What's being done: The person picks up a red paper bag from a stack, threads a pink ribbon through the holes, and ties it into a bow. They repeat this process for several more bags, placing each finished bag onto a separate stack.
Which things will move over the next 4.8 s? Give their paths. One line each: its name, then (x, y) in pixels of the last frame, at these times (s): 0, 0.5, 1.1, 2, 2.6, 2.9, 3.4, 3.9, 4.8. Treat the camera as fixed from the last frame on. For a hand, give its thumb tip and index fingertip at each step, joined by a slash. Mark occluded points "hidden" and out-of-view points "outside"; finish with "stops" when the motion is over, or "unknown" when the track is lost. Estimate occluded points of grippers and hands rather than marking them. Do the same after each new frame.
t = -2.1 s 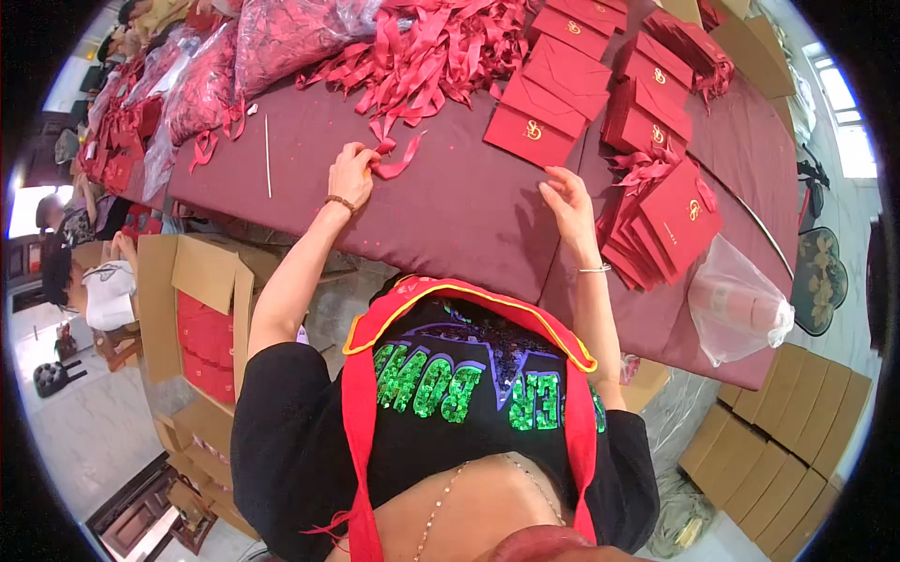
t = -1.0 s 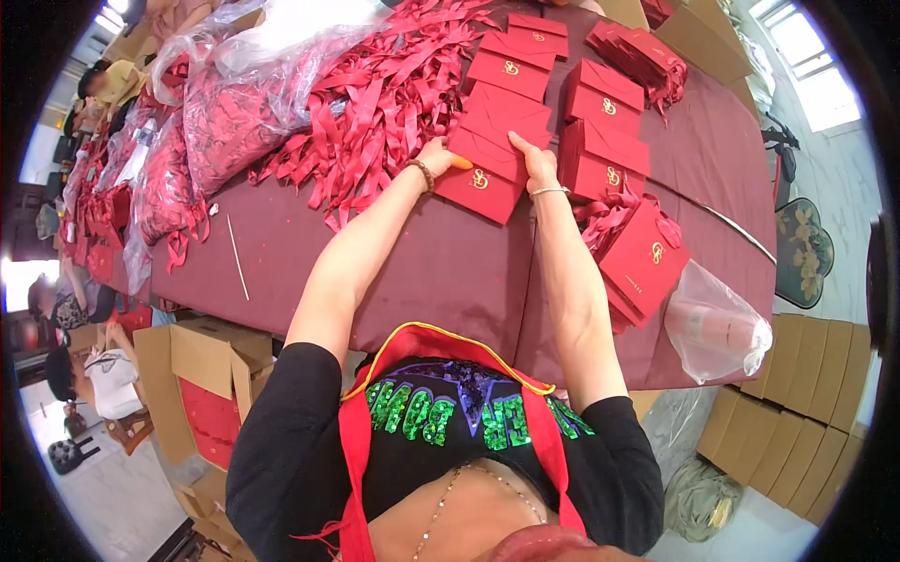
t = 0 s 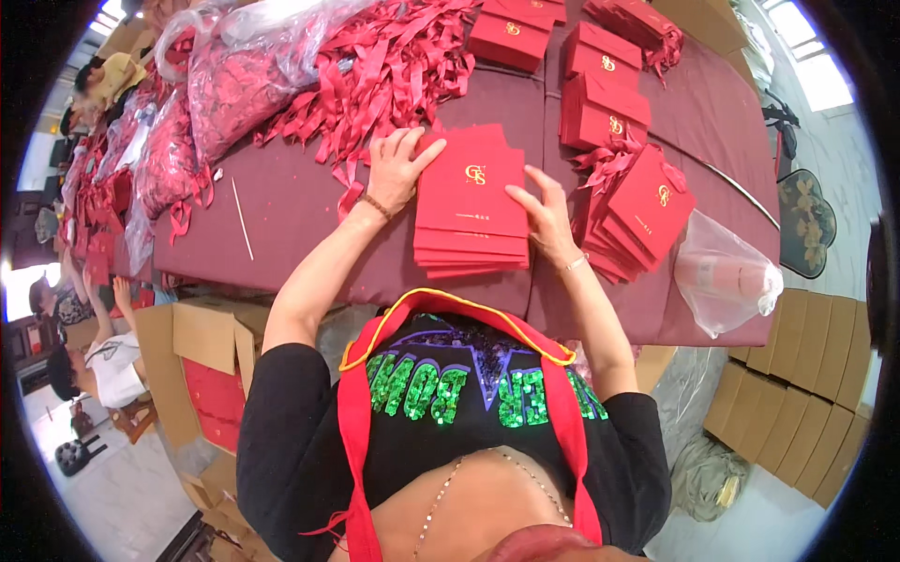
stack of red paper bags: (471, 204) (465, 225) (479, 245) (483, 229) stops
red paper bag with gold logo: (472, 185) (468, 209) (493, 225) (476, 254) (479, 277) (482, 279) (482, 279) (480, 279) (460, 284)
pink ribbon: (347, 201) (347, 201) (347, 210) (402, 285) (422, 255) (428, 257) (433, 257) (434, 255) (415, 283)
left hand: (423, 163)/(445, 142) (439, 209)/(415, 185) (390, 231)/(387, 218) (424, 242)/(427, 235) (436, 246)/(436, 238) (454, 251)/(454, 244) (454, 248)/(452, 242) (456, 250)/(454, 245) (443, 240)/(440, 242)
right hand: (516, 215)/(509, 186) (502, 232)/(516, 198) (505, 267)/(538, 215) (462, 245)/(478, 204) (484, 250)/(487, 239) (481, 249)/(476, 233) (481, 250)/(475, 232) (480, 250)/(473, 232) (465, 263)/(464, 248)

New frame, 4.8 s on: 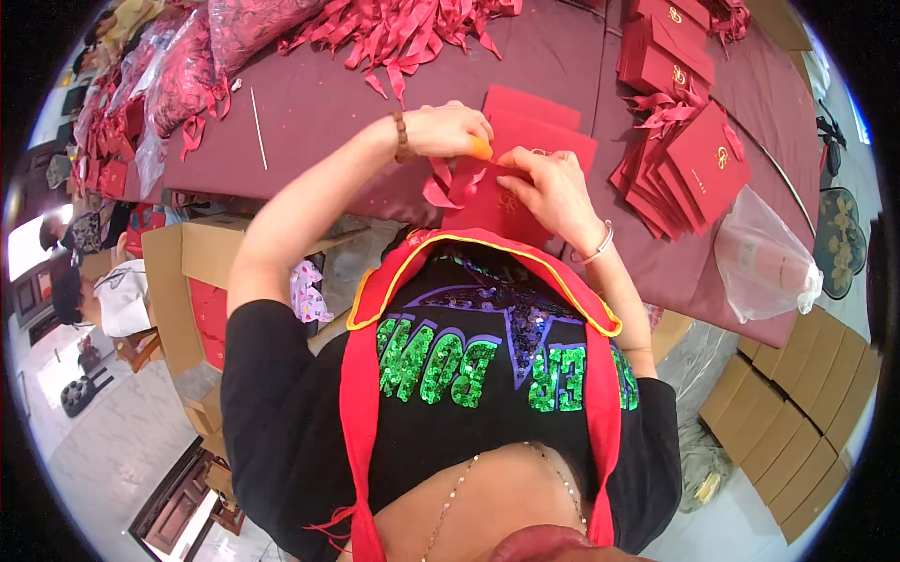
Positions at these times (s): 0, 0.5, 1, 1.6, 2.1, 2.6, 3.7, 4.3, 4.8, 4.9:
red paper bag with gold logo: (498, 204) (493, 199) (500, 194) (499, 201) (496, 193) (493, 195) (478, 210) (473, 210) (458, 203) (460, 196)
pink ribbon: (453, 185) (462, 176) (451, 176) (481, 172) (455, 154) (449, 165) (479, 199) (470, 187) (490, 121) (493, 116)
left hand: (484, 153)/(480, 157) (485, 94)/(490, 98) (430, 121)/(419, 122) (505, 160)/(498, 155) (516, 179)/(513, 173) (515, 180)/(515, 172) (503, 171)/(497, 164) (511, 129)/(507, 127) (499, 60)/(500, 64) (497, 59)/(503, 60)
right hand: (506, 181)/(508, 165) (502, 183)/(502, 168) (515, 169)/(522, 152) (546, 198)/(553, 171) (539, 187)/(549, 170) (533, 186)/(539, 169) (519, 194)/(515, 179) (515, 202)/(514, 188) (500, 208)/(500, 186) (505, 202)/(508, 184)

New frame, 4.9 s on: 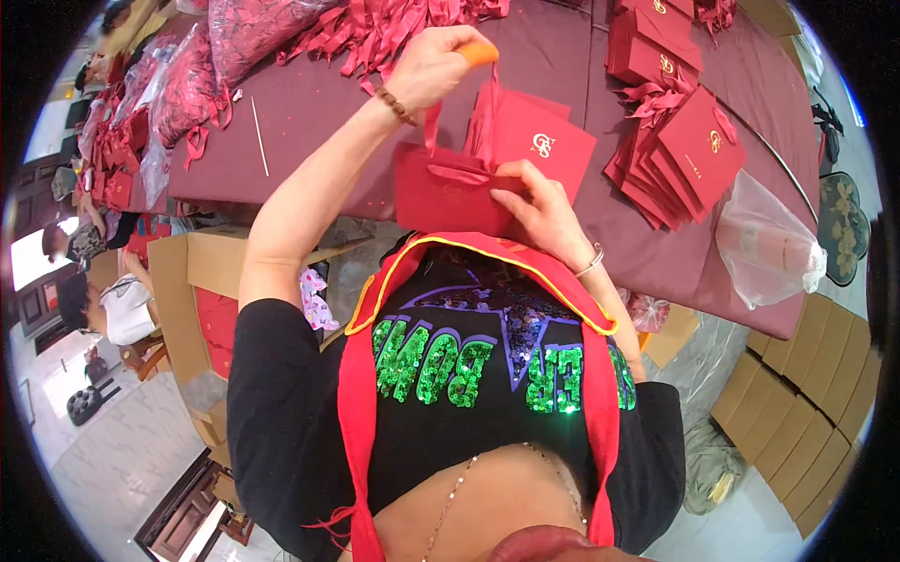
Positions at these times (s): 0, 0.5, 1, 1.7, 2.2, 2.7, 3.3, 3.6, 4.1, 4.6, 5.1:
red paper bag with gold logo: (453, 192) (466, 163) (525, 162) (515, 178) (501, 191) (503, 195) (502, 198) (503, 198) (500, 201) (494, 204) (491, 206)
pink ribbon: (481, 112) (499, 124) (533, 73) (527, 108) (516, 117) (521, 118) (518, 118) (517, 118) (514, 114) (505, 123) (507, 130)
pink ribbon: hidden hidden hidden (367, 91) (390, 108) (404, 127) (406, 134) (404, 130) (405, 131) (426, 154) (441, 176)
left hand: (482, 56)/(488, 58) (415, 121)/(452, 117) (535, 141)/(518, 94) (382, 131)/(389, 114) (480, 147)/(484, 141) (488, 159)/(488, 149) (502, 159)/(499, 153) (494, 156)/(493, 151) (494, 152)/(500, 133) (483, 159)/(481, 153) (487, 160)/(478, 161)
right hand: (498, 196)/(500, 179) (522, 158)/(531, 132) (593, 136)/(580, 112) (544, 163)/(555, 135) (512, 176)/(525, 147) (515, 170)/(524, 149) (515, 172)/(521, 150) (515, 172)/(525, 151) (512, 178)/(515, 154) (503, 184)/(503, 163) (501, 190)/(502, 169)

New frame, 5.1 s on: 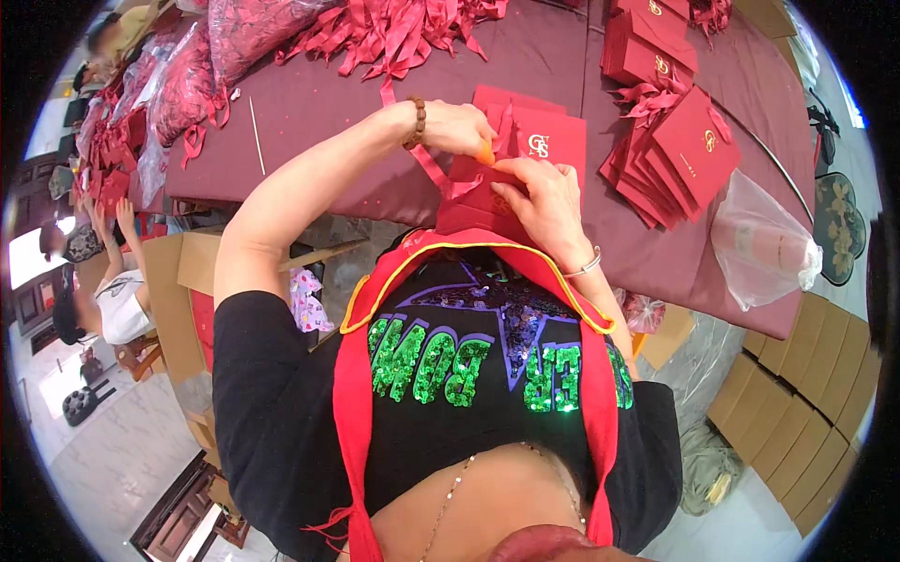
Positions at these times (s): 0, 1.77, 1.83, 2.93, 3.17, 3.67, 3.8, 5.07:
red paper bag with gold logo: (488, 205) (504, 194) (504, 195) (498, 202) (499, 202) (499, 204) (500, 204) (485, 205)
pink ribbon: (505, 129) (515, 116) (515, 114) (503, 122) (503, 121) (503, 120) (503, 120) (538, 155)
pink ribbon: (439, 176) (439, 136) (438, 123) (455, 157) (455, 156) (453, 158) (451, 159) (463, 213)
left hand: (484, 159)/(476, 161) (330, 150)/(352, 97) (334, 130)/(359, 76) (519, 188)/(512, 188) (521, 187)/(515, 185) (523, 182)/(512, 177) (521, 188)/(515, 185) (524, 176)/(514, 174)
right hand: (498, 189)/(500, 168) (547, 185)/(554, 174) (547, 186)/(554, 175) (541, 184)/(548, 177) (541, 176)/(548, 173) (541, 178)/(549, 172) (541, 185)/(548, 174) (534, 198)/(535, 183)

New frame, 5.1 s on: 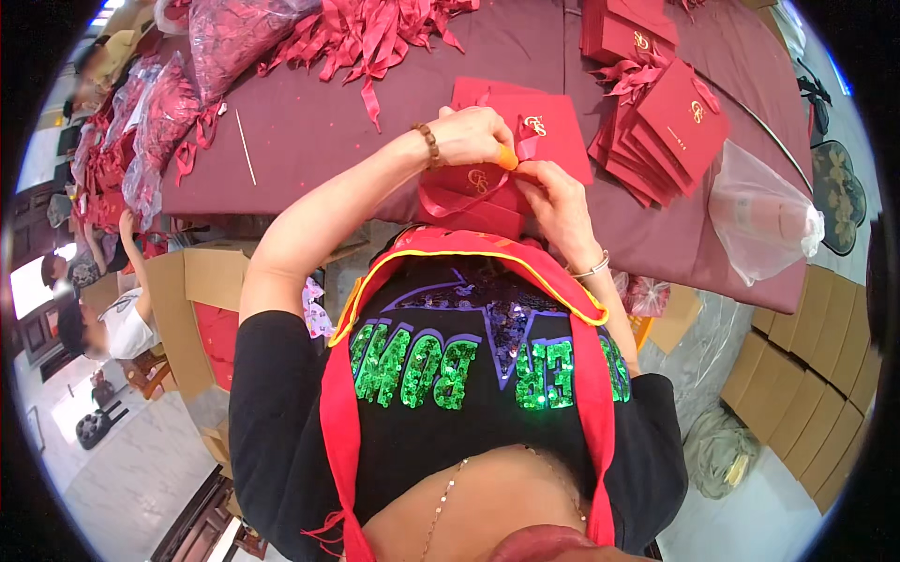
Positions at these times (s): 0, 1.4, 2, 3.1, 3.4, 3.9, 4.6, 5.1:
red paper bag with gold logo: (474, 197) (474, 193) (487, 149) (289, 137) stops
red paper bag with gold logo: hidden hidden hidden (518, 155) (508, 175) (491, 191) (505, 197) (506, 197)
pink ribbon: (523, 142) (514, 120) (548, 75) (284, 87) stops
pink ribbon: (453, 207) (464, 190) (524, 113) (286, 107) stops
pink ribbon: hidden hidden hidden (371, 69) (377, 84) (391, 158) (397, 171) (396, 170)
left hand: (508, 162)/(499, 161) (512, 130)/(510, 131) (421, 78)/(443, 58) (360, 123)/(380, 101) (384, 145)/(386, 137) (465, 168)/(475, 151) (473, 177)/(475, 165) (476, 170)/(479, 157)
right hand: (521, 184)/(520, 169) (508, 184)/(519, 158) (524, 162)/(557, 126) (503, 151)/(521, 104) (492, 169)/(513, 120) (497, 170)/(503, 140) (504, 163)/(511, 145) (508, 163)/(513, 145)

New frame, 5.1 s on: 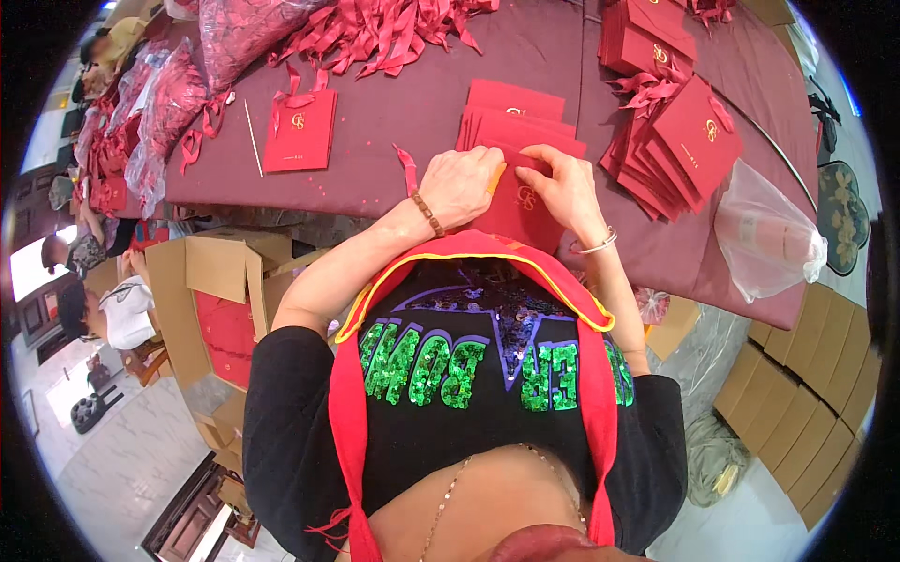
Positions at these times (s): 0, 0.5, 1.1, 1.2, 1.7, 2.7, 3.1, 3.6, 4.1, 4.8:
red paper bag with gold logo: (517, 204) (519, 205) (515, 206) (514, 207) (498, 208) (506, 196) stops
pink ribbon: (409, 171) (410, 172) (413, 161) (413, 156) (459, 188) (447, 169) (442, 178) (441, 171) (419, 135) (444, 136)
left hand: (490, 176)/(493, 163) (493, 176)/(491, 171) (494, 173)/(483, 169) (489, 173)/(487, 163) (485, 166)/(477, 164) (427, 177)/(425, 163) (391, 161)/(395, 147) (414, 198)/(423, 166) (365, 132)/(358, 113) (417, 85)/(423, 36)
right hand: (521, 171)/(528, 153) (524, 175)/(530, 156) (513, 175)/(514, 157) (514, 175)/(516, 158) (504, 189)/(501, 172) (517, 170)/(519, 148) (515, 155)/(523, 136) (515, 158)/(524, 141) (514, 160)/(521, 142) (505, 160)/(514, 139)

